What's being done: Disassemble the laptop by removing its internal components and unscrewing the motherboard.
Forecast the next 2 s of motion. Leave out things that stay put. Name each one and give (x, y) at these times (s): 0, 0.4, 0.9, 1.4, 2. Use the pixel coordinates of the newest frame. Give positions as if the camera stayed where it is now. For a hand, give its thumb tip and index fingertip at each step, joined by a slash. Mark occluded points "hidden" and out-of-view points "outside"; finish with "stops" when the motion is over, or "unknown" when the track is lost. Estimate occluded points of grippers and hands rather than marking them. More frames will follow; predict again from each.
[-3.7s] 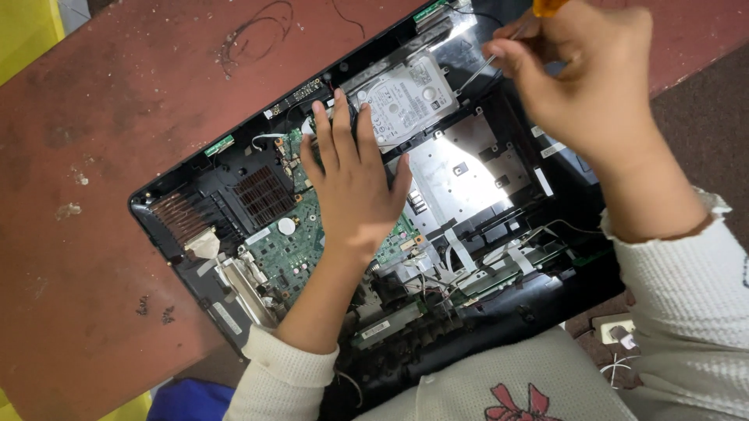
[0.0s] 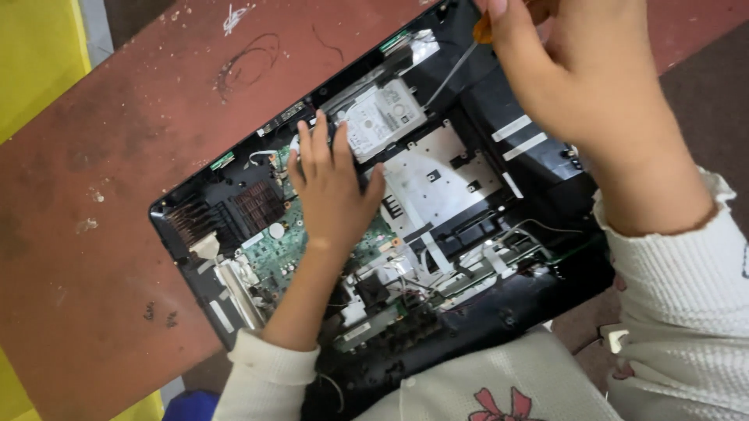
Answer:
opened black laptop chassis: (380, 210) (395, 221) (392, 225) (389, 230) (384, 231)
orange-handled screwdriver: (480, 37) (538, 68) (653, 31) (560, 83) (523, 78)
left hand: (379, 164)/(344, 128) (324, 158)/(294, 124) (235, 310)/(175, 294) (230, 315)/(184, 301) (218, 339)/(210, 313)
right hand: outside/(497, 1) (551, 49)/(541, 43) (707, 47)/(703, 18) (563, 113)/(569, 88) (539, 122)/(530, 83)

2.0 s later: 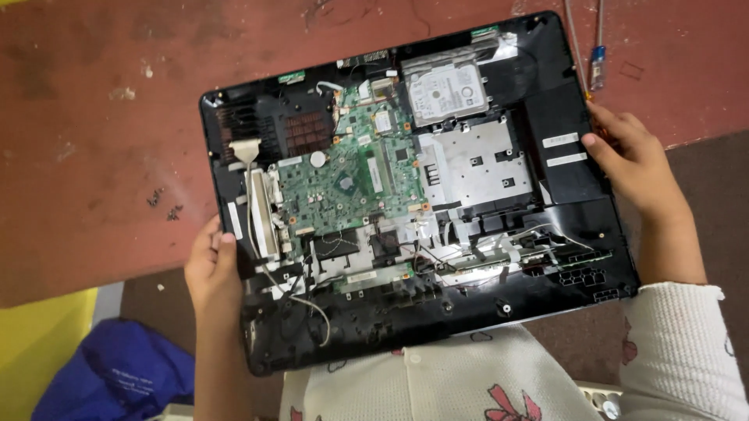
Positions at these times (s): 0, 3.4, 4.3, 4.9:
opened black laptop chassis: (415, 193) (375, 199) (379, 209) (384, 201)
silver optical drive: hidden (604, 235) (633, 153) (607, 156)
left hand: (227, 237)/(224, 213) (230, 237)/(215, 225) (225, 237)/(212, 221) (224, 237)/(212, 217)
right hand: (588, 138)/(590, 104) (606, 274)/(626, 265) (689, 182)/(701, 157) (659, 180)/(662, 155)

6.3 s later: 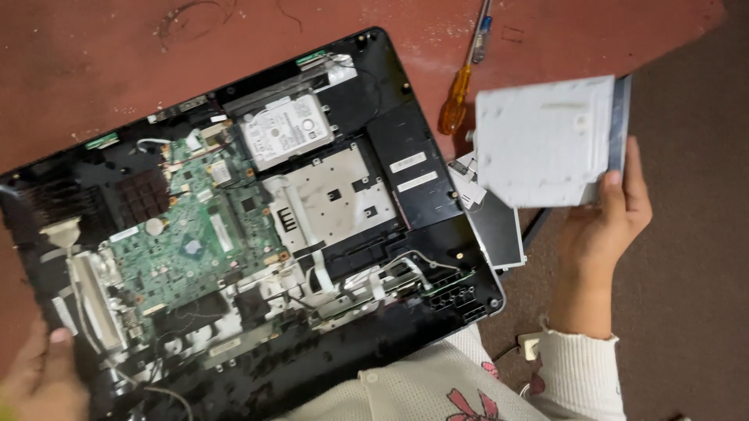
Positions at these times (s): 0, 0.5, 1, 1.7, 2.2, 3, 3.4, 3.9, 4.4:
silver optical drive: (550, 143) (456, 162) (395, 177) (374, 187) (372, 190) (379, 184) (367, 187) (338, 199) (312, 208)
left hand: (63, 331)/(46, 318) (59, 335)/(52, 308) (61, 334)/(53, 306) (62, 331)/(51, 305) (59, 333)/(50, 306) (332, 230)/(329, 212) (362, 213)/(351, 217) (348, 228)/(329, 222) (306, 266)/(278, 211)
right hand: (607, 174)/(633, 144) (518, 176)/(529, 147) (476, 179)/(483, 149) (471, 190)/(465, 154) (469, 190)/(463, 154) (473, 184)/(475, 164) (469, 186)/(475, 175) (479, 182)/(456, 169) (440, 198)/(435, 176)

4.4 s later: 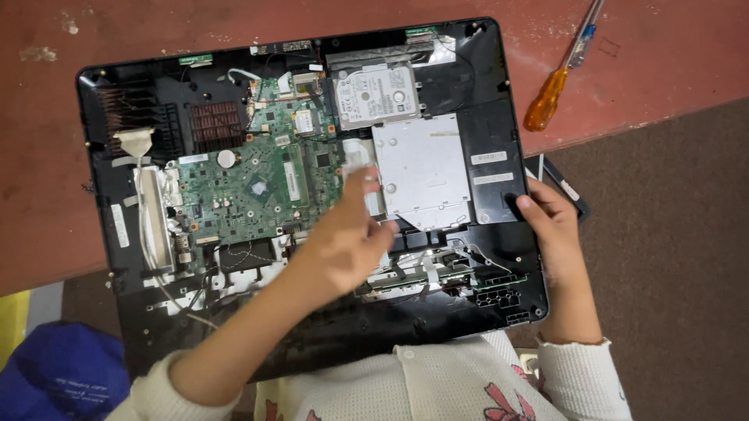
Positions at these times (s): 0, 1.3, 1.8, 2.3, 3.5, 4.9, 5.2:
opened black laptop chassis: (312, 196) (316, 206) (314, 209) (320, 210) (339, 202) (378, 191) (375, 191)
orange-handled screwdriver: (563, 69) (563, 69) (563, 69) (563, 69) (659, 81) (135, 89) (127, 102)
silver optical drive: (431, 171) (399, 172) stops
left hand: (392, 229)/(371, 169) (392, 268)/(405, 255) (369, 269)/(377, 258) (363, 273)/(371, 262) (130, 309)/(130, 287) (156, 308)/(157, 283) (151, 308)/(157, 288)
right hand: (519, 196)/(514, 175) (524, 202)/(516, 177) (521, 205)/(495, 186) (523, 205)/(490, 190) (713, 70)/(667, 81) (42, 140)/(37, 150) (51, 142)/(52, 148)

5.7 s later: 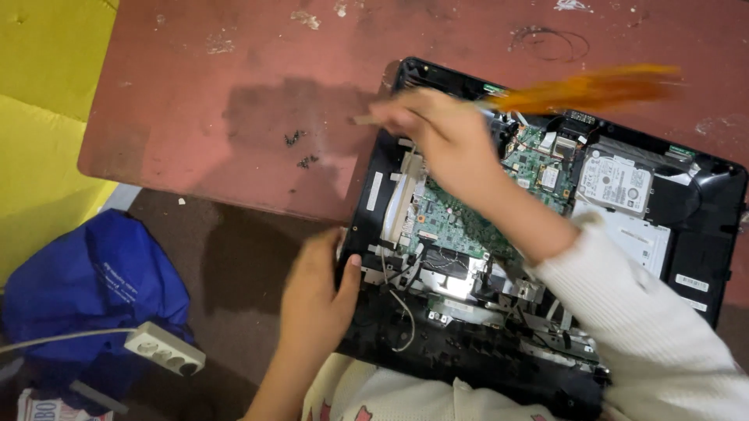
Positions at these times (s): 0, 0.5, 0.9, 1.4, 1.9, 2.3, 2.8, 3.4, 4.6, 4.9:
orange-handled screwdriver: (497, 103) (705, 301) (715, 317) outside outside outside outside outside (689, 235) (665, 233)
small dark screw: (351, 120) (593, 286) (601, 301) (603, 307) (612, 310) (619, 313) (600, 270) (584, 232) hidden hidden
left hand: (351, 257)/(341, 231) (599, 302)/(615, 275) (630, 310)/(640, 306) (585, 300)/(595, 296) (601, 308)/(609, 299) (596, 304)/(609, 301) (606, 311)/(610, 279) (402, 197)/(383, 150) (403, 202)/(382, 157) (404, 203)/(384, 159)
right hand: (401, 113)/(381, 116) (652, 289)/(629, 288) (652, 305)/(630, 304) (729, 367)/(679, 348) (740, 369)/(684, 349) (740, 361)/(689, 342) outside/(705, 317) (642, 231)/(616, 233) (593, 229)/(589, 227) (595, 229)/(589, 226)

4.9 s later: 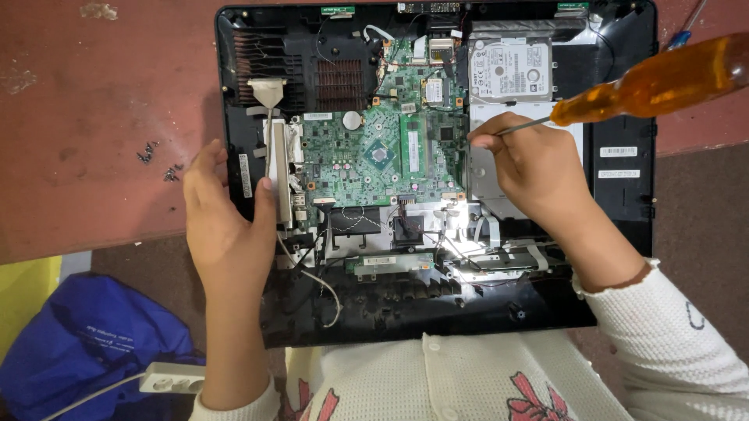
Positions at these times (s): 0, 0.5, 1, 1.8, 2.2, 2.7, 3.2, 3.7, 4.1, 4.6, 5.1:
opened black laptop chassis: (439, 171) (440, 171) (441, 173) (443, 174) (444, 173) (446, 174) (445, 174) (446, 174) (446, 176) (466, 188) (466, 188)
orange-handled screwdriver: (557, 115) (554, 112) (545, 106) (542, 90) (552, 96) (539, 123) (536, 64) (540, 107) (530, 117) (556, 115) (596, 126)
left hand: (263, 184)/(217, 145) (263, 183)/(221, 144) (264, 183)/(221, 145) (267, 182)/(233, 148) (269, 182)/(236, 148) (272, 183)/(236, 147) (273, 184)/(239, 152) (274, 184)/(241, 153) (283, 181)/(246, 140) (578, 134)/(605, 87) (560, 157)/(586, 127)
right hand: (491, 136)/(484, 134) (510, 142)/(476, 135) (465, 140)/(486, 129) (466, 139)/(475, 125) (476, 138)/(472, 140) (481, 143)/(476, 136) (490, 122)/(483, 105) (486, 135)/(492, 118) (487, 131)/(483, 135) (582, 165)/(615, 72) (525, 135)/(679, 136)

